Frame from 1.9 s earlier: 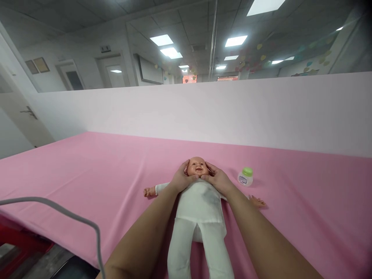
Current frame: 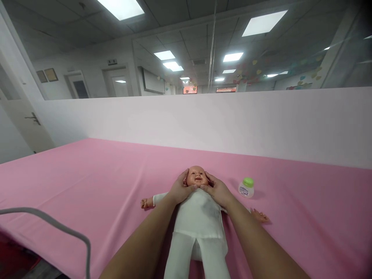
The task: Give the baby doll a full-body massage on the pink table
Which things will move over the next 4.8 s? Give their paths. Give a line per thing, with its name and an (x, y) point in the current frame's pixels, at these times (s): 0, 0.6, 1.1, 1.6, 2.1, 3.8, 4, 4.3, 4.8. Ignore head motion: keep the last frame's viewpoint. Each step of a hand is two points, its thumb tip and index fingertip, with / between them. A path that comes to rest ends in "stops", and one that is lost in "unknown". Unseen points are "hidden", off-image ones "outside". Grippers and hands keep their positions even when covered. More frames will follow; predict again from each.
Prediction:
left hand: (197, 186)/(188, 170) (195, 184)/(188, 170) (199, 187)/(189, 170) (194, 183)/(189, 170) (199, 187)/(188, 169) (199, 186)/(191, 170) (195, 182)/(190, 169) (194, 180)/(191, 169) (190, 175)/(192, 170)
right hand: (201, 185)/(203, 171) (203, 183)/(202, 171) (199, 187)/(203, 171) (205, 180)/(203, 172) (199, 188)/(201, 171) (203, 186)/(202, 174) (205, 184)/(202, 175) (207, 181)/(203, 174) (207, 181)/(203, 175)

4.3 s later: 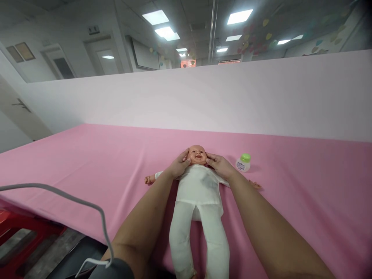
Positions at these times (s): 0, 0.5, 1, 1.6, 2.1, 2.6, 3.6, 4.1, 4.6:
left hand: (192, 158)/(190, 149) (188, 154)/(190, 149) (170, 160)/(172, 158) (170, 168)/(172, 163) (240, 149)/(241, 158) (235, 150)/(243, 157) (205, 147)/(219, 153) (174, 157)/(190, 157) unknown
right hand: (204, 159)/(201, 153) (204, 158)/(201, 153) (214, 161)/(212, 157) (256, 171)/(256, 167) (251, 164)/(248, 150) (250, 164)/(243, 149) (206, 175)/(206, 155) (178, 200)/(184, 167) (179, 203)/(182, 170)

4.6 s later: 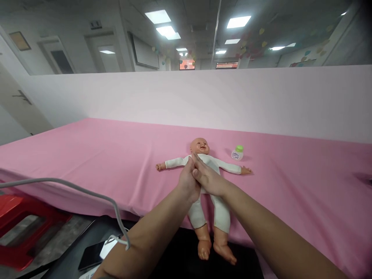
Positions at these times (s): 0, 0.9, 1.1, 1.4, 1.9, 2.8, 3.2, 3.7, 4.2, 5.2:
right hand: (191, 173)/(190, 154) (215, 203)/(204, 182) (213, 203)/(202, 180) (208, 189)/(201, 167) (211, 171)/(211, 159) (210, 188)/(207, 171) (212, 192)/(201, 179) (202, 177)/(199, 162) (208, 166)/(206, 159) (209, 167)/(209, 159)

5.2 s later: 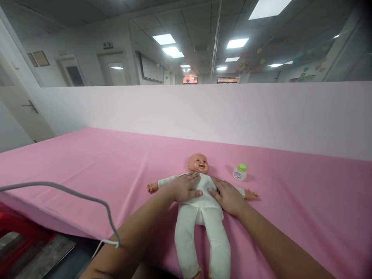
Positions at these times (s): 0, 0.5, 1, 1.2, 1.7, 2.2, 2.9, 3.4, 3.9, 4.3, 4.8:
left hand: (204, 196)/(201, 177) (196, 204)/(190, 174) (195, 211)/(193, 175) (194, 212)/(193, 175) (197, 217)/(198, 180) (197, 249)/(211, 213) (191, 182)/(191, 173) (194, 199)/(190, 173) (194, 202)/(190, 173) (194, 197)/(190, 173) (208, 228)/(216, 199)
right hand: (209, 189)/(209, 178) (216, 203)/(210, 187) (205, 219)/(196, 193) (205, 198)/(201, 180) (212, 192)/(212, 178) (211, 192)/(212, 177) (211, 192)/(212, 177) (206, 253)/(196, 207) (203, 194)/(207, 178) (210, 193)/(215, 180) (211, 194)/(215, 181)

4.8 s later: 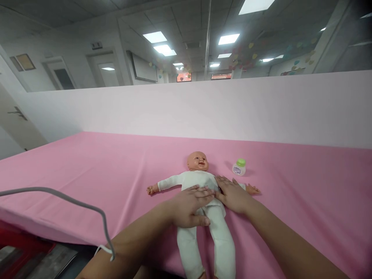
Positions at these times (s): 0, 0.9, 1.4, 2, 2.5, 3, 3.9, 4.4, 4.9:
left hand: (212, 226)/(218, 196) (182, 183)/(181, 171) (157, 194)/(156, 188) (157, 183)/(153, 178) (156, 176)/(157, 177) unknown
right hand: (212, 191)/(215, 178) (213, 189)/(215, 175) (248, 195)/(246, 190) (248, 185)/(246, 181) (242, 172)/(244, 175) (244, 170)/(245, 175) (212, 188)/(208, 183) (237, 169)/(235, 173) (239, 177)/(241, 179)

